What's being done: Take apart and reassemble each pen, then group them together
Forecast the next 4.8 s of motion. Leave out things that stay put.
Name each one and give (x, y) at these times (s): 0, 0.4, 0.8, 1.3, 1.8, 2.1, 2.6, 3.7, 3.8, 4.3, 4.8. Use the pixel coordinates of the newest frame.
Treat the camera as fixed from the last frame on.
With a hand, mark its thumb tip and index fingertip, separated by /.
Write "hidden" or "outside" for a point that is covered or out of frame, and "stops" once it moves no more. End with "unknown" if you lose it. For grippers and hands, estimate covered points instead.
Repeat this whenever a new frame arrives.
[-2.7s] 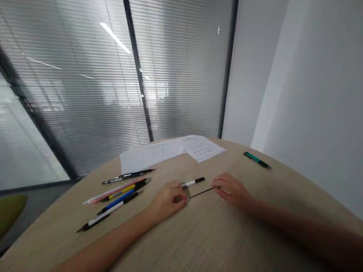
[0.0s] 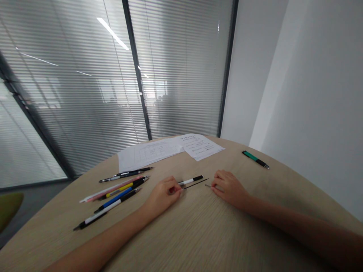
white pen barrel with black clip: (187, 181) (187, 181) (187, 181) (187, 181) (186, 182) (181, 176) (177, 170) (182, 171) (185, 174) (191, 186) (190, 187)
thin ink refill: (195, 184) (196, 185) (197, 188) (199, 183) (204, 171) (203, 173) (203, 183) (195, 182) stops
black pen grip sleeve: (198, 178) (198, 178) (198, 178) (198, 178) (198, 179) (192, 168) (186, 160) (192, 164) (197, 167) (206, 183) (205, 184)
left hand: (180, 191)/(180, 196) (180, 191)/(180, 196) (181, 192)/(180, 198) (179, 183)/(181, 188) (176, 187)/(177, 185) (174, 182)/(175, 184) (171, 176)/(172, 180) (174, 178)/(175, 182) (176, 180)/(177, 183) (181, 187)/(181, 194) (180, 186)/(179, 196)
right hand: (213, 187)/(215, 189) (210, 186)/(213, 187) (212, 186)/(210, 186) (214, 182)/(213, 184) (218, 176)/(217, 179) (218, 177)/(217, 180) (210, 190)/(214, 192) (214, 178)/(216, 180) (220, 175)/(220, 180) (219, 181)/(215, 178) (226, 172)/(224, 173)

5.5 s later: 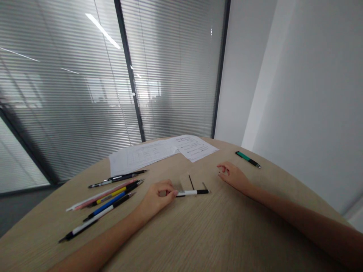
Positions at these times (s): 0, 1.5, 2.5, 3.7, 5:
white pen barrel with black clip: (188, 193) (188, 199) (187, 193) (171, 167) (175, 173)
black pen grip sleeve: (202, 192) (204, 201) (202, 194) (201, 186) (180, 179)
left hand: (177, 191)/(175, 201) (179, 194)/(175, 205) (176, 187)/(169, 200) (158, 171)/(157, 177) (161, 174)/(163, 182)
right hand: (221, 174)/(217, 168) (206, 181)/(206, 184) (208, 196)/(205, 195) (206, 190)/(203, 187) (198, 177)/(194, 169)

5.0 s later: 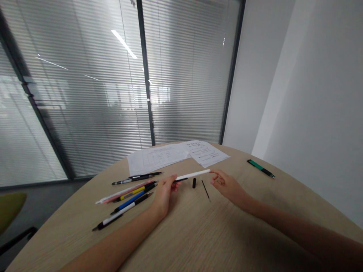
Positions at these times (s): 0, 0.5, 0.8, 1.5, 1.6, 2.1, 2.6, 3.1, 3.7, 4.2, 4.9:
white pen barrel with black clip: (191, 175) (201, 192) (200, 195) (195, 196) (195, 195) (196, 193) (195, 186) (193, 187) (198, 188) (208, 186) (211, 197)
small white pen plunger: hidden hidden hidden hidden hidden (212, 208) (212, 209) (217, 193) (219, 194) hidden hidden
left hand: (178, 175)/(179, 183) (188, 182)/(187, 196) (187, 183)/(183, 196) (186, 181)/(177, 193) (186, 180)/(177, 192) (188, 177)/(178, 190) (178, 173)/(174, 187) (178, 178)/(175, 189) (182, 178)/(180, 191) (194, 186)/(191, 197) (203, 208)/(204, 208)
right hand: (212, 181)/(208, 173) (218, 200)/(216, 201) (218, 207)/(215, 208) (218, 206)/(212, 206) (218, 206)/(212, 206) (216, 210)/(212, 209) (218, 208)/(214, 210) (223, 195)/(220, 196) (222, 196)/(222, 198) (229, 186)/(226, 185) (228, 190)/(224, 187)

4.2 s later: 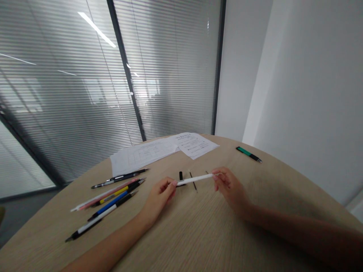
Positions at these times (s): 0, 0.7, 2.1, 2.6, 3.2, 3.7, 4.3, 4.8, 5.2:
white pen barrel with black clip: (193, 180) (197, 190) (171, 168) (187, 181) (191, 184) (191, 184) (176, 172) (175, 171) (177, 173)
thin ink refill: (193, 182) (193, 182) (193, 182) (193, 182) (193, 182) (193, 182) (193, 182) (201, 185) (201, 190)
black pen grip sleeve: (181, 176) (181, 176) (180, 178) (206, 157) (206, 166) (205, 171) (180, 161) (178, 160) (183, 161)
left hand: (178, 181)/(175, 193) (189, 203)/(191, 202) (174, 181)/(174, 180) (180, 193)/(184, 192) (181, 198)/(184, 197) (182, 195)/(186, 193) (174, 183)/(177, 183) stops
right hand: (214, 177)/(212, 176) (214, 181)/(209, 178) (182, 179)/(176, 177) (208, 159)/(209, 152) (209, 168)/(209, 161) (208, 174)/(208, 168) (205, 182)/(194, 176) (202, 195)/(203, 198) (203, 200)/(205, 203)

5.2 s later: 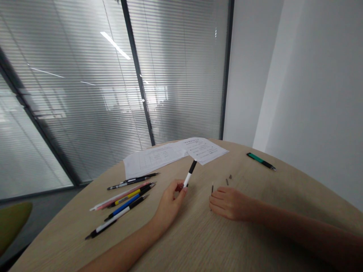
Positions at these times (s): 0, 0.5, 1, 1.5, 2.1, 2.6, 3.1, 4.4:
white pen barrel with black clip: (188, 178) (192, 185) (194, 185) (195, 187) (193, 183) (194, 184) (193, 184) (189, 186)
thin ink refill: (212, 196) (226, 160) (225, 158) (223, 161) hidden hidden hidden hidden
black pen grip sleeve: (193, 166) (202, 175) (203, 175) (205, 178) (202, 173) (202, 173) (202, 174) (200, 182)
small metal spring: (227, 181) (227, 181) (227, 181) (227, 181) (227, 181) (265, 182) (241, 170) (210, 179)
silver pen tip cone: (230, 177) (230, 177) (230, 177) (230, 177) (230, 177) (230, 177) (230, 177) (216, 177)
left hand: (185, 188)/(188, 188) (188, 192)/(190, 193) (189, 193)/(191, 194) (190, 194)/(193, 195) (189, 192)/(191, 192) (190, 192)/(192, 193) (189, 192)/(192, 193) (180, 193)/(184, 191)
right hand: (213, 207)/(216, 210) (236, 154)/(238, 152) (235, 151)/(239, 150) (232, 152)/(234, 152) (247, 161)/(244, 161) (268, 181)/(270, 184) (244, 172)/(243, 174) (216, 179)/(214, 178)

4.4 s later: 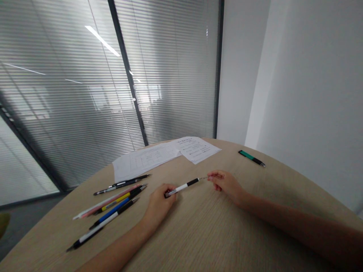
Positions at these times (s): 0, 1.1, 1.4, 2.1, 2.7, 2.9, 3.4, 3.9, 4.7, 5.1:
silver pen tip cone: (209, 177) (209, 176) (209, 177) (207, 180) (206, 182) (206, 181) (206, 181) (207, 181) (207, 181) (199, 172)
left hand: (173, 195)/(177, 193) (175, 195)/(179, 194) (176, 195)/(178, 194) (177, 196)/(180, 195) (179, 196)/(182, 195) (179, 196)/(182, 195) (181, 196)/(183, 194) (181, 196)/(183, 195) (181, 196)/(183, 194) (177, 190)/(178, 190)
right hand: (208, 179)/(207, 177) (210, 177)/(208, 178) (210, 179)/(208, 180) (208, 180)/(207, 181) (207, 182)/(206, 184) (206, 182)/(205, 186) (207, 181)/(206, 182) (207, 178)/(206, 184) (209, 177)/(206, 182) (218, 167)/(214, 166)

